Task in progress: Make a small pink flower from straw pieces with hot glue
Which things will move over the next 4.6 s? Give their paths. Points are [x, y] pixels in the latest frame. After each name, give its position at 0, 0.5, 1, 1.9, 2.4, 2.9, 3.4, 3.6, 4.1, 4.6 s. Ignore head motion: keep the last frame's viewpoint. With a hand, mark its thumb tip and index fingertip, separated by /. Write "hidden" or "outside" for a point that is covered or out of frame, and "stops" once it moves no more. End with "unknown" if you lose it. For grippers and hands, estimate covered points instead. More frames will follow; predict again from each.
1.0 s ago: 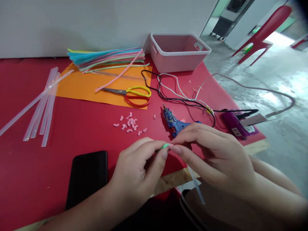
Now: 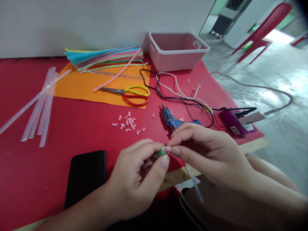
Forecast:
small pink flower with green stem: [165, 151] [167, 150] [165, 150] [169, 156] [173, 159] [171, 151] [157, 138] [152, 133] [141, 121] [145, 123]
blue hot glue gun: [173, 122] [173, 122] [173, 122] [173, 122] [173, 122] [173, 122] [173, 122] [173, 122] [173, 122] [208, 123]
left hand: [167, 157]/[172, 158] [163, 156]/[168, 157] [160, 154]/[164, 156] [167, 161]/[173, 166] [174, 161]/[176, 177] [170, 151]/[166, 174] [156, 135]/[161, 144] [152, 132]/[155, 135] [142, 129]/[141, 124] [148, 130]/[146, 128]
right hand: [172, 149]/[169, 148] [171, 155]/[171, 153] [170, 152]/[167, 154] [177, 155]/[177, 158] [177, 156]/[176, 163] [179, 140]/[175, 148] [178, 133]/[179, 144] [177, 135]/[178, 142] [191, 131]/[179, 118] [195, 133]/[195, 128]

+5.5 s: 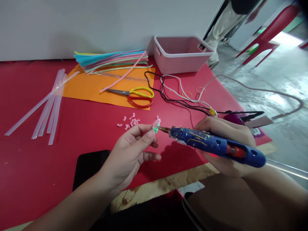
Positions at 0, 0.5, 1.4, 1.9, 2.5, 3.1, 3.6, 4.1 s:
small pink flower with green stem: [156, 126] [157, 126] [157, 126] [157, 126] [146, 119] [144, 118] [144, 118] [154, 130]
blue hot glue gun: [212, 144] [215, 143] [216, 141] [214, 140] [184, 121] [180, 132] stops
small pink petal piece: [158, 117] [158, 117] [158, 117] [158, 117] [158, 117] [154, 116] [153, 114] [169, 148]
left hand: [158, 133]/[154, 132] [158, 133]/[151, 136] [156, 132]/[151, 136] [158, 132]/[151, 137] [146, 124]/[143, 128] [145, 124]/[141, 128] [145, 124]/[140, 128] [169, 143]/[156, 136]
right hand: [200, 146]/[197, 140] [204, 145]/[201, 141] [206, 144]/[206, 142] [206, 143]/[202, 139] [197, 130]/[188, 119] [157, 116]/[158, 120] [159, 117]/[157, 119] [174, 153]/[175, 144]

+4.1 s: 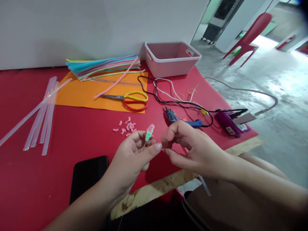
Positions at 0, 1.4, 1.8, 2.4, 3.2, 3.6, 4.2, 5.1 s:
small pink flower with green stem: [149, 133] [148, 131] [156, 137] [159, 139] [158, 139] [160, 140] stops
small pink petal piece: [163, 150] [164, 138] [163, 142] [162, 142] [161, 144] [163, 143] stops
left hand: [164, 144]/[152, 139] [150, 134]/[157, 145] [156, 139]/[161, 155] [160, 141]/[162, 158] [158, 139]/[158, 146] [160, 140]/[158, 153] [159, 140]/[159, 143] [161, 148]/[161, 149]
right hand: [170, 153]/[170, 145] [175, 140]/[168, 141] [172, 139]/[167, 143] [172, 142]/[169, 145] [171, 145]/[165, 147] [171, 142]/[166, 141] [171, 143]/[165, 142] [172, 144]/[169, 144]

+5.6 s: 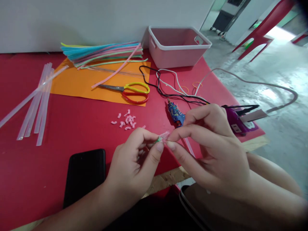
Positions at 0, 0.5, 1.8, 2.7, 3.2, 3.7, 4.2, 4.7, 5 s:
small pink flower with green stem: [162, 137] [163, 139] [157, 134] [157, 134] [156, 133] [152, 129] [144, 122] [146, 123] [152, 128]
blue hot glue gun: [178, 117] [178, 117] [178, 117] [178, 117] [178, 117] [178, 117] [179, 119] [192, 107] [182, 122]
left hand: [161, 146]/[160, 145] [162, 149]/[161, 146] [157, 140]/[153, 142] [156, 139]/[153, 142] [156, 140]/[153, 142] [151, 135]/[148, 139] [147, 128]/[141, 133] [149, 127]/[144, 134] [153, 131]/[149, 140]
right hand: [175, 141]/[170, 141] [175, 143]/[171, 142] [183, 125]/[185, 136] [191, 148]/[200, 144] [194, 135]/[201, 142] [210, 106]/[212, 111] [196, 124]/[188, 112] [196, 121]/[190, 107] [201, 119]/[185, 106]

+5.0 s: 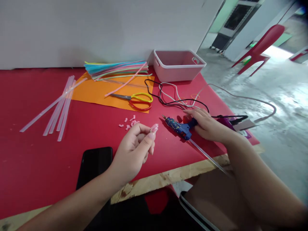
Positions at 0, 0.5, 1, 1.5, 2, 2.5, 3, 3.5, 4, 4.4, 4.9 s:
small pink flower with green stem: [154, 129] [167, 146] [168, 148] [168, 148] [167, 148] [169, 150] [169, 149] [171, 153] [140, 116] [131, 107] [143, 119]
small pink petal piece: [147, 130] [147, 130] [147, 130] [147, 130] [147, 130] [147, 130] [147, 130] [147, 130] [147, 130] [145, 131] [155, 137]
left hand: [154, 131]/[151, 138] [166, 151]/[163, 154] [167, 153]/[164, 156] [165, 155]/[163, 159] [164, 155]/[164, 154] [167, 157]/[164, 156] [167, 155]/[164, 154] [167, 161]/[166, 161] [142, 117]/[139, 124] [136, 114]/[132, 116] [158, 132]/[144, 132]
right hand: [198, 126]/[183, 114] [179, 153]/[176, 150] [174, 150]/[175, 153] [174, 150]/[174, 155] [176, 151]/[177, 154] [174, 150]/[177, 156] [180, 152]/[179, 154] [179, 155]/[177, 150] [172, 127]/[167, 125] [149, 132]/[149, 135] [159, 138]/[158, 142]

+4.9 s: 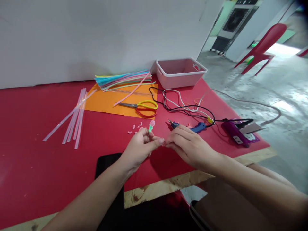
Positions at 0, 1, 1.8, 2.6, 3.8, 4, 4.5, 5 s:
small pink flower with green stem: [151, 126] [159, 131] [151, 127] [163, 133] [163, 135] [164, 134] [156, 127] [155, 130]
blue hot glue gun: [185, 128] [185, 128] [186, 132] [204, 138] [207, 140] [199, 134] [176, 127] [176, 127]
left hand: [166, 137]/[152, 138] [164, 147]/[156, 145] [153, 132]/[152, 139] [161, 138]/[158, 145] [161, 140]/[158, 148] [161, 140]/[159, 148] [155, 134]/[154, 142] [160, 137]/[155, 142]
right hand: [168, 143]/[166, 147] [172, 150]/[171, 152] [197, 132]/[186, 124] [199, 144]/[195, 140] [201, 143]/[203, 144] [198, 137]/[196, 135] [178, 141]/[171, 137] [170, 143]/[165, 147]

